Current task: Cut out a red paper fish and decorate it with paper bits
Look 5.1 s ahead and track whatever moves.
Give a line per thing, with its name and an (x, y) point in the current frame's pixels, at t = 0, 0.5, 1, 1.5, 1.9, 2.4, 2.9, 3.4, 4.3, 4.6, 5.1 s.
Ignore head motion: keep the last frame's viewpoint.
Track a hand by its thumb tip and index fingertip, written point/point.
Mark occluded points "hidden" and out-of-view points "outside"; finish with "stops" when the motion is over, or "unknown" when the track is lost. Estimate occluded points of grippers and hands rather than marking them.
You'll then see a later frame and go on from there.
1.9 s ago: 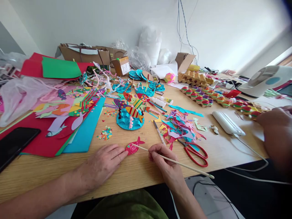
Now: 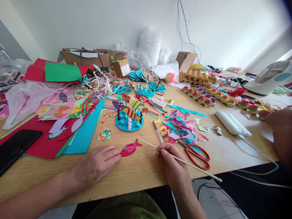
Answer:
long wooden stick: (180, 160) (183, 164) (182, 164) (181, 164) (181, 165) (182, 166) (177, 166) (171, 171) (165, 168) stops
left hand: (113, 160)/(122, 158) (106, 136)/(108, 137) (107, 136)/(108, 139) (107, 134)/(108, 136) (107, 134)/(109, 137) (108, 130)/(107, 134) (124, 145)/(120, 148) (126, 151)/(123, 155) (123, 150)/(123, 154) (123, 150)/(123, 152) (120, 155)/(123, 159)
right hand: (161, 149)/(158, 150) (161, 151)/(158, 152) (160, 151)/(157, 153) (160, 152)/(157, 154) (160, 152)/(157, 153) (159, 152)/(154, 151) (154, 151)/(147, 151) (150, 159)/(144, 159) (146, 160)/(140, 164) stops

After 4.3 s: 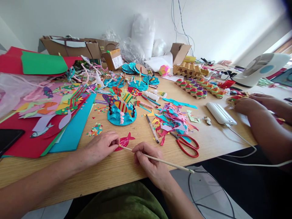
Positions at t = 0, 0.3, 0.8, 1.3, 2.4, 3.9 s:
left hand: (116, 145)/(116, 148) (115, 144)/(116, 147) (112, 149)/(116, 153) stops

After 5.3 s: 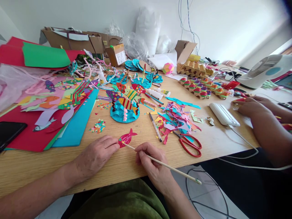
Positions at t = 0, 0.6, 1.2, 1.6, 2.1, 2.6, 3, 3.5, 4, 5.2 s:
long wooden stick: (162, 163) (163, 163) (163, 167) (161, 164) (161, 163) (162, 164) (162, 165) (161, 165) (163, 166) (174, 161)
left hand: (116, 148)/(121, 149) (116, 148)/(120, 150) (116, 149)/(120, 150) (116, 147)/(121, 150) (116, 148)/(120, 150) (116, 147)/(121, 150) (115, 147)/(121, 150) (116, 147)/(120, 149) (115, 148)/(120, 150) (105, 139)/(113, 140)
right hand: (141, 151)/(136, 156) (142, 151)/(136, 155) (141, 153)/(135, 158) (140, 152)/(134, 155) (139, 150)/(134, 154) (140, 151)/(135, 154) (140, 151)/(134, 154) (140, 151)/(134, 154) (141, 151)/(135, 155) (151, 147)/(146, 151)

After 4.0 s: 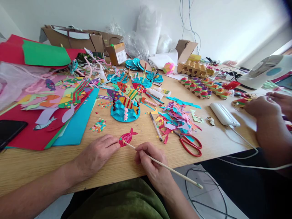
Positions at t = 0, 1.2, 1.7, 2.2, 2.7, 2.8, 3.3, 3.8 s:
long wooden stick: (163, 165) (174, 160) (173, 159) (173, 160) (173, 160) (173, 160) (170, 164) (149, 161)
left hand: (116, 148)/(121, 149) (106, 139)/(113, 139) (101, 126)/(104, 128) (99, 126)/(101, 128) (103, 125)/(99, 126) (105, 126)/(101, 127) (117, 140)/(113, 142) (123, 147)/(120, 151)
right hand: (141, 151)/(135, 154) (151, 147)/(147, 150) (151, 146)/(146, 150) (150, 147)/(145, 150) (150, 147)/(145, 151) (150, 147)/(145, 151) (148, 148)/(141, 147) (128, 148)/(126, 145)

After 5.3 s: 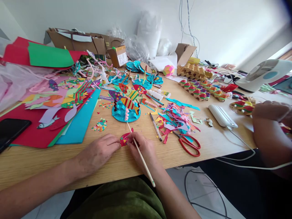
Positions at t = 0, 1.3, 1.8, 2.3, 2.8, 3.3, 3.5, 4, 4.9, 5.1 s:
long wooden stick: (141, 155) (167, 162) (167, 159) (165, 159) (164, 160) (164, 159) (167, 159) (165, 160) stops
left hand: (119, 146)/(122, 149) (113, 147)/(124, 147) stops
right hand: (129, 143)/(125, 141) (144, 149)/(139, 152) (143, 149)/(141, 156) stops

